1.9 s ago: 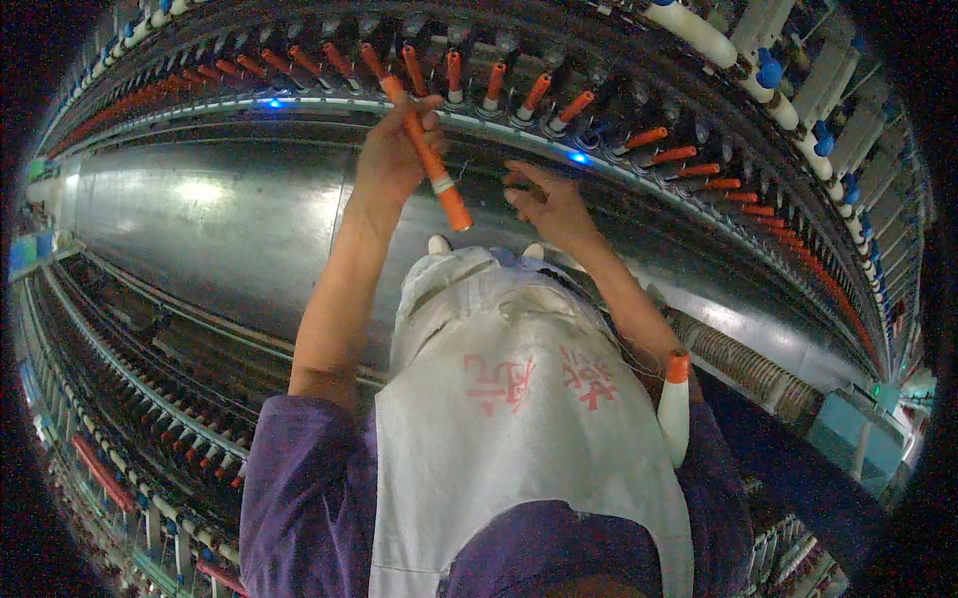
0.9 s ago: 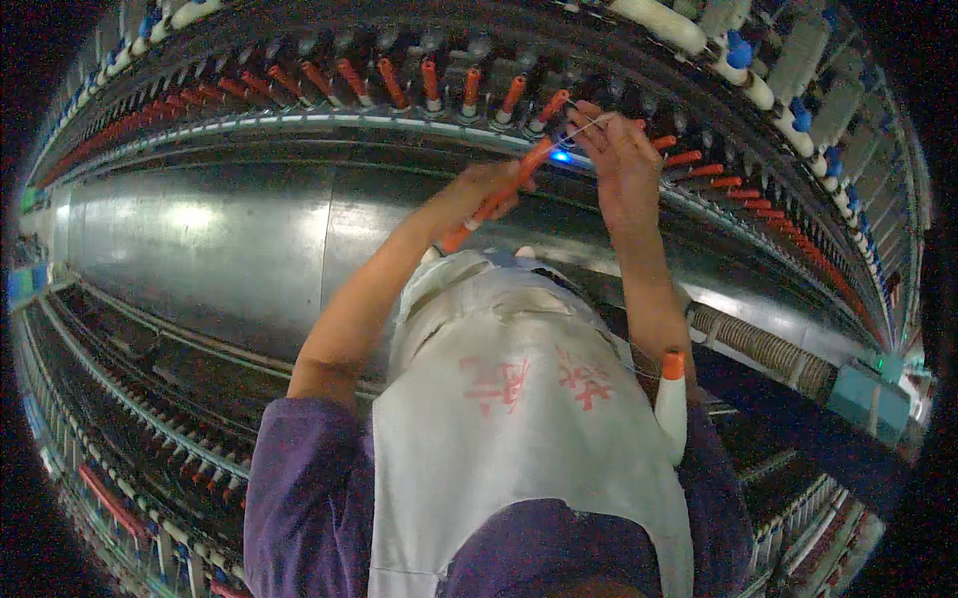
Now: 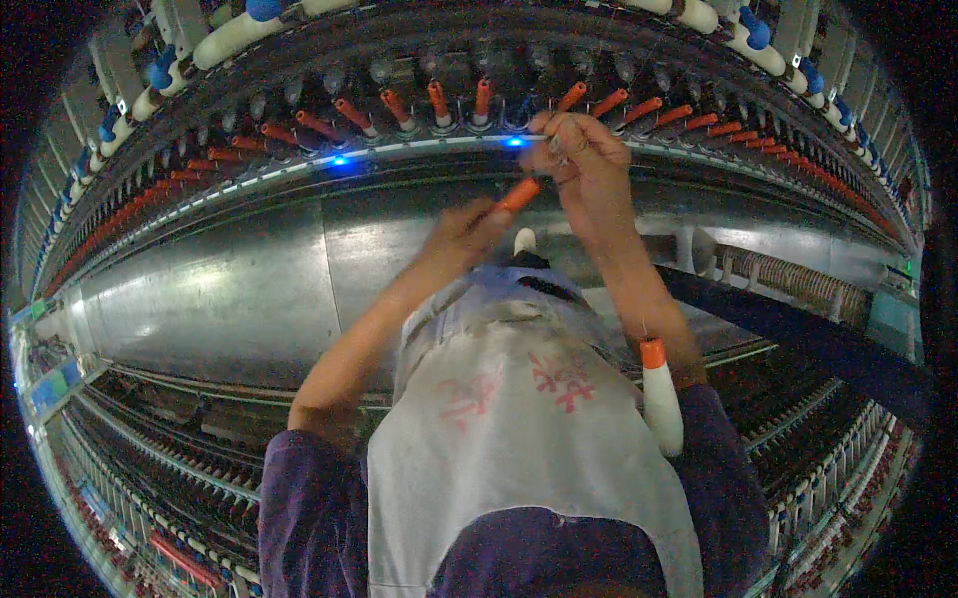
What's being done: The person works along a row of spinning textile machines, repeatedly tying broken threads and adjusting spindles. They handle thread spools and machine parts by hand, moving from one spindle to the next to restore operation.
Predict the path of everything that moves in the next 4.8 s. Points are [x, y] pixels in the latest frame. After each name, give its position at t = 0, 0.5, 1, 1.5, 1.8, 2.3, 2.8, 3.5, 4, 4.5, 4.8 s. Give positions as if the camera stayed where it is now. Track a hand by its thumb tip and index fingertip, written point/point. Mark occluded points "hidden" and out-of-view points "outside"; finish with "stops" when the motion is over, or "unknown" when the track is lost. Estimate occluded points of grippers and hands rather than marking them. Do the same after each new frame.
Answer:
orange bobbin tube: [501, 209] [293, 266] [270, 303] [288, 206] [495, 134] [523, 98] [532, 99] stops
white segmented clearer roller: outside outside outside outside outside outside outside [552, 198] [469, 137] [508, 14] outside
left hand: [499, 217]/[494, 220] [311, 252]/[305, 254] [260, 278]/[270, 279] [280, 192]/[281, 192] [494, 134]/[494, 119] [532, 107]/[525, 86] [516, 104]/[508, 70] [551, 222]/[605, 177] [472, 155]/[505, 118] [499, 30]/outside outside
right hand: [547, 140]/[537, 138] [596, 181]/[591, 172] [518, 157]/[507, 141] [527, 154]/[522, 149] [586, 122]/[571, 131] [718, 66]/[699, 62] [672, 13]/[651, 4] [573, 18]/[579, 19] outside [573, 230]/[574, 223] [545, 108]/[555, 82]

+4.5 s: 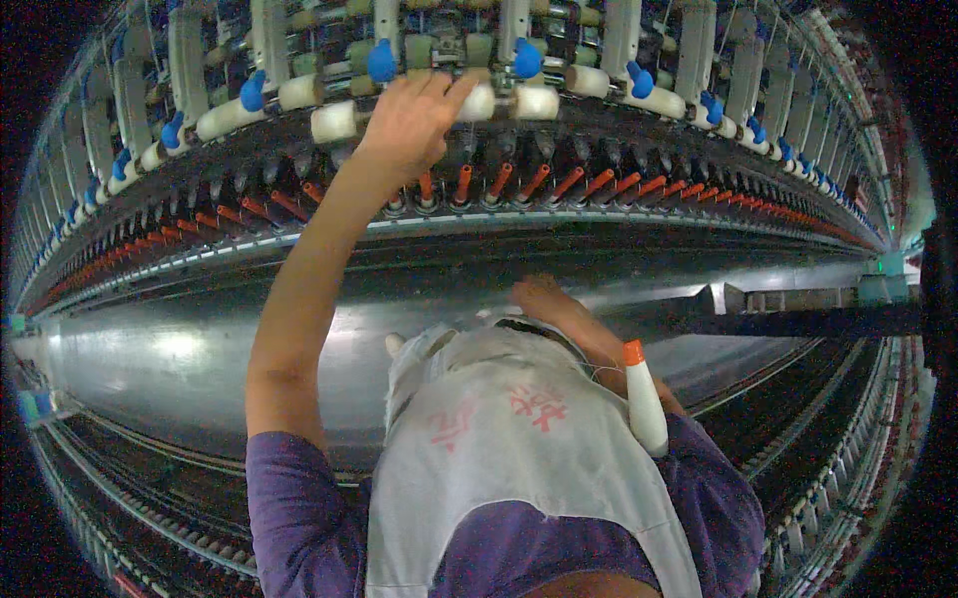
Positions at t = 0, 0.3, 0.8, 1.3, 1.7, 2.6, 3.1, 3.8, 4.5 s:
white segmented clearer roller: [431, 109] [446, 53] [447, 72] [447, 72] [447, 72] [447, 72] hidden hidden hidden
left hand: [429, 122]/[465, 76] [441, 76]/[477, 28] [450, 225]/[460, 231] [341, 245]/[353, 226] [468, 196]/[478, 198] [344, 416]/[342, 420] [315, 284]/[346, 265] [315, 317]/[310, 309] [357, 422]/[400, 390]
right hand: [513, 302]/[514, 295] [479, 190]/[489, 166] [440, 360]/[437, 350] [448, 240]/[440, 229] [461, 203]/[451, 210] [462, 133]/[467, 124] [379, 324]/[363, 290] [291, 318]/[304, 317] [424, 333]/[428, 332]

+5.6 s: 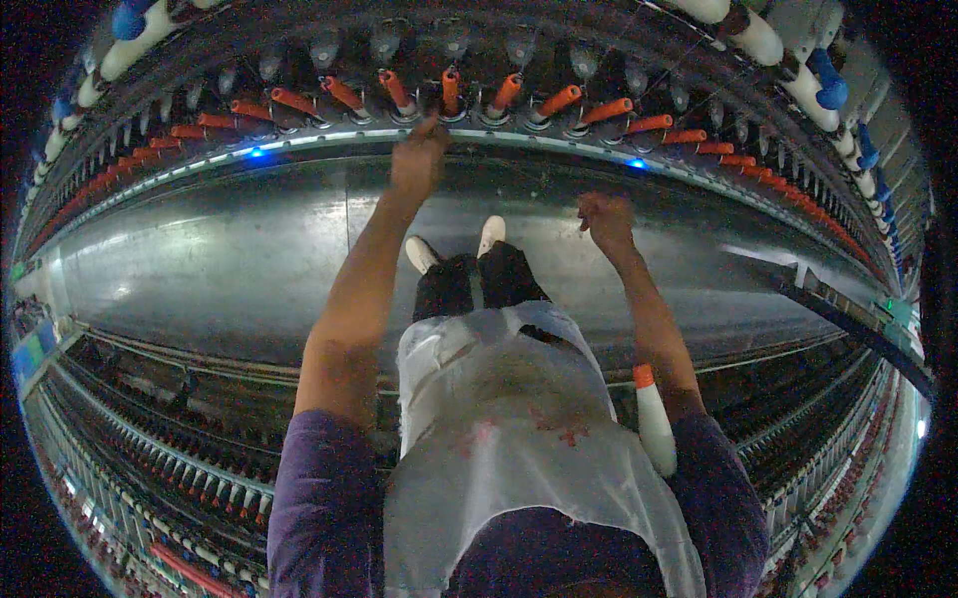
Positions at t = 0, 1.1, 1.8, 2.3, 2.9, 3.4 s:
left hand: [435, 153]/[444, 142] [438, 73]/[446, 80] [454, 154]/[447, 124] [488, 220]/[492, 190] [436, 78]/[458, 84] [417, 145]/[435, 138]
right hand: [583, 201]/[577, 201] [529, 172]/[518, 160] [483, 164]/[465, 146] [515, 103]/[499, 83] [423, 69]/[418, 74] outside

